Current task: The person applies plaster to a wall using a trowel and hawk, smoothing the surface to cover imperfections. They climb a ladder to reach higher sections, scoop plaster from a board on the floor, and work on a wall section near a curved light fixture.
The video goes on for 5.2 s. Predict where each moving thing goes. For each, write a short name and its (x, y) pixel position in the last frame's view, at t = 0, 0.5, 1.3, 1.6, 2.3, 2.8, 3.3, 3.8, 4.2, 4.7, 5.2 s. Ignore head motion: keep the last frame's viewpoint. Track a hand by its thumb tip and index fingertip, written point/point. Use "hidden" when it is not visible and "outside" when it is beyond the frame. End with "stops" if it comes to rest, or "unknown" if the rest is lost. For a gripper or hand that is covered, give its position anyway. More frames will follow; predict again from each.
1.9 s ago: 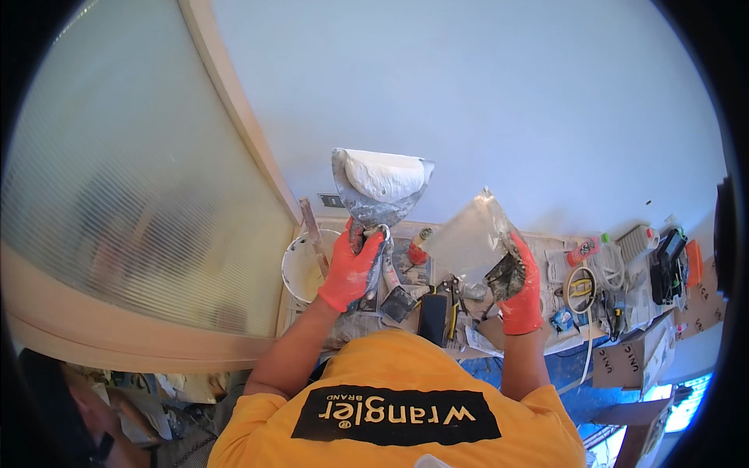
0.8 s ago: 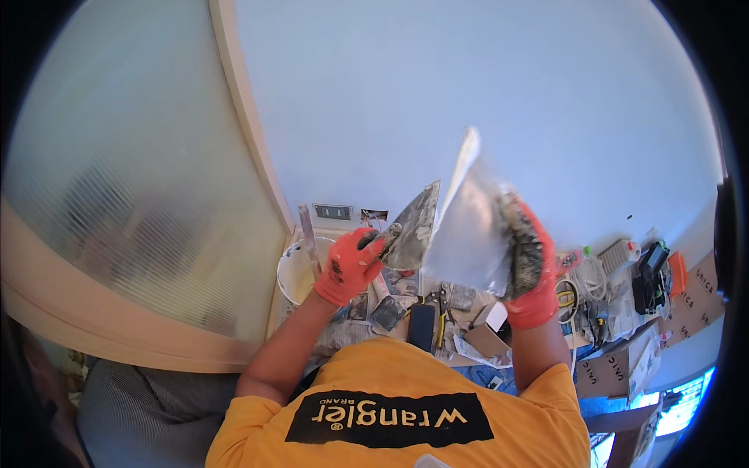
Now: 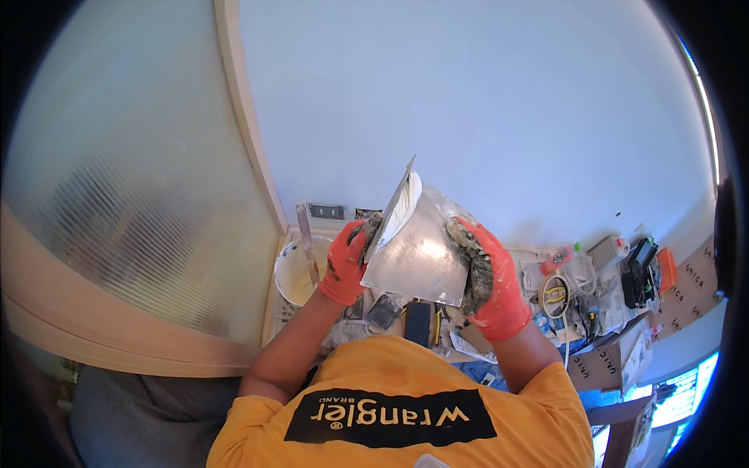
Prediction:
wide putty knife with plaster mound: (390, 213) (324, 188) (334, 198) (329, 192) (330, 197) (334, 199) (332, 195) (337, 194) (339, 194) (333, 198) (330, 197)
flat steel plastering scraper: (419, 247) outside hidden hidden hidden hidden hidden hidden hidden hidden hidden
left hand: (381, 251)/(370, 226) (339, 228)/(340, 217) (337, 244)/(342, 236) (333, 245)/(337, 228) (326, 238)/(318, 222) (331, 246)/(326, 226) (320, 257)/(331, 231) (332, 236)/(324, 222) (341, 247)/(341, 227) (329, 245)/(326, 226) (326, 255)/(335, 233)

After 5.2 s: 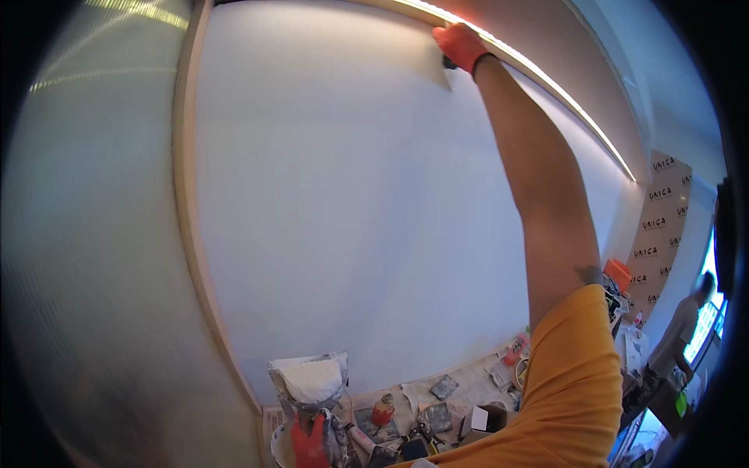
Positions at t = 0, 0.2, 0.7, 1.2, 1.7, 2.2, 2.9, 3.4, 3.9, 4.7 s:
wide putty knife with plaster mound: (310, 385) (311, 384) (312, 385) (312, 387) (307, 387) (312, 385) (315, 386) (316, 380) (378, 373) (366, 335)
flat steel plastering scraper: (448, 64) (381, 47) (485, 73) (350, 32) (315, 37) (478, 65) (279, 21) (308, 222) (403, 325) (453, 304)
left hand: (322, 429)/(324, 412) (315, 430)/(318, 411) (315, 422)/(310, 406) (314, 421)/(305, 406) (314, 417)/(303, 405) (315, 416)/(304, 404) (322, 421)/(317, 408) (287, 416)/(311, 422) (332, 415)/(358, 401) (359, 379)/(360, 365)
right hand: (446, 40)/(448, 40) (360, 20)/(376, 23) (473, 53)/(477, 48) outside/(342, 6) (318, 9)/(325, 8) (471, 41)/(473, 45) outside (361, 239)/(324, 223) (450, 342)/(426, 332) (489, 318)/(463, 313)

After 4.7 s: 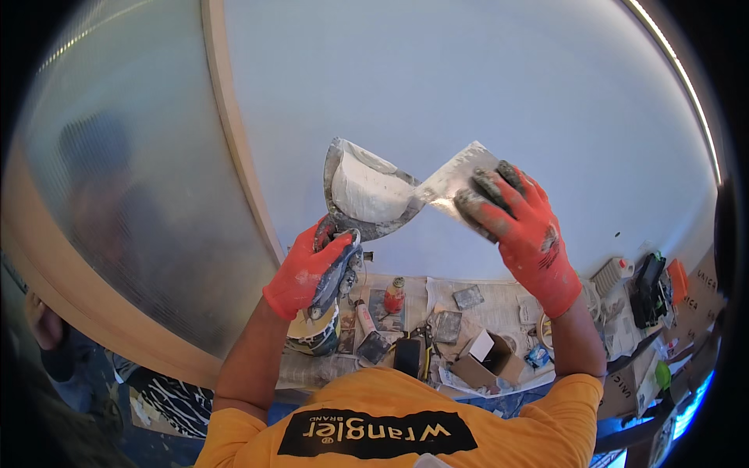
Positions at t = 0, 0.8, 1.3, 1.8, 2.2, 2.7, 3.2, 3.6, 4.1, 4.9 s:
wide putty knife with plaster mound: (369, 195) (336, 159) (344, 188) (335, 191) (353, 191) (351, 203) (350, 205) (354, 203) (356, 209) (353, 220)
flat steel plastering scraper: (466, 187) (622, 57) (626, 27) outside hidden outside outside hidden outside hidden
left hand: (347, 236)/(357, 226) (320, 213)/(324, 196) (333, 227)/(337, 211) (330, 227)/(336, 222) (337, 230)/(344, 225) (329, 239)/(339, 230) (329, 238)/(331, 228) (331, 250)/(342, 240) (334, 241)/(344, 240) (331, 256)/(334, 246)
right hand: (506, 221)/(472, 199) (626, 71)/(620, 59) (631, 32)/(627, 17) outside unknown

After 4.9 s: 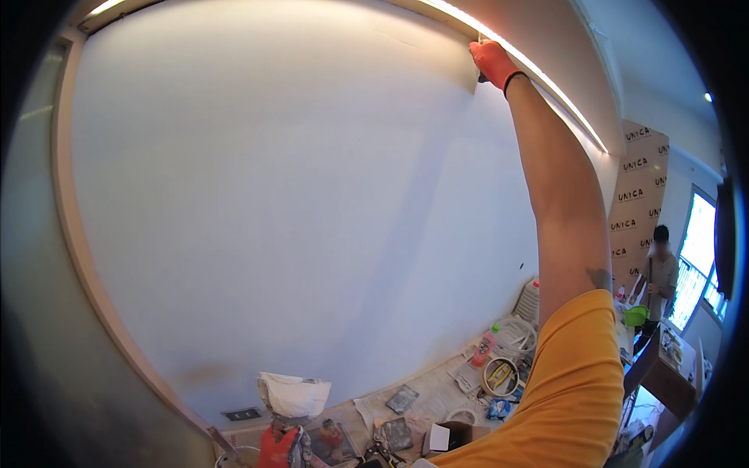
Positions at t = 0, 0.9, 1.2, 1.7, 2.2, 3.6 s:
flat steel plastering scraper: (480, 71) (306, 42) (480, 70) (464, 34) (363, 33) (493, 82)
left hand: (290, 432)/(288, 423) (296, 434)/(302, 422) (294, 437)/(298, 425) (298, 441)/(298, 429) (298, 444)/(297, 432) (301, 449)/(296, 432)
right hand: (478, 57)/(474, 53) (293, 11)/(301, 10) (471, 56)/(474, 55) (450, 19)/(458, 23) (338, 6)/(357, 7) (495, 68)/(492, 67)

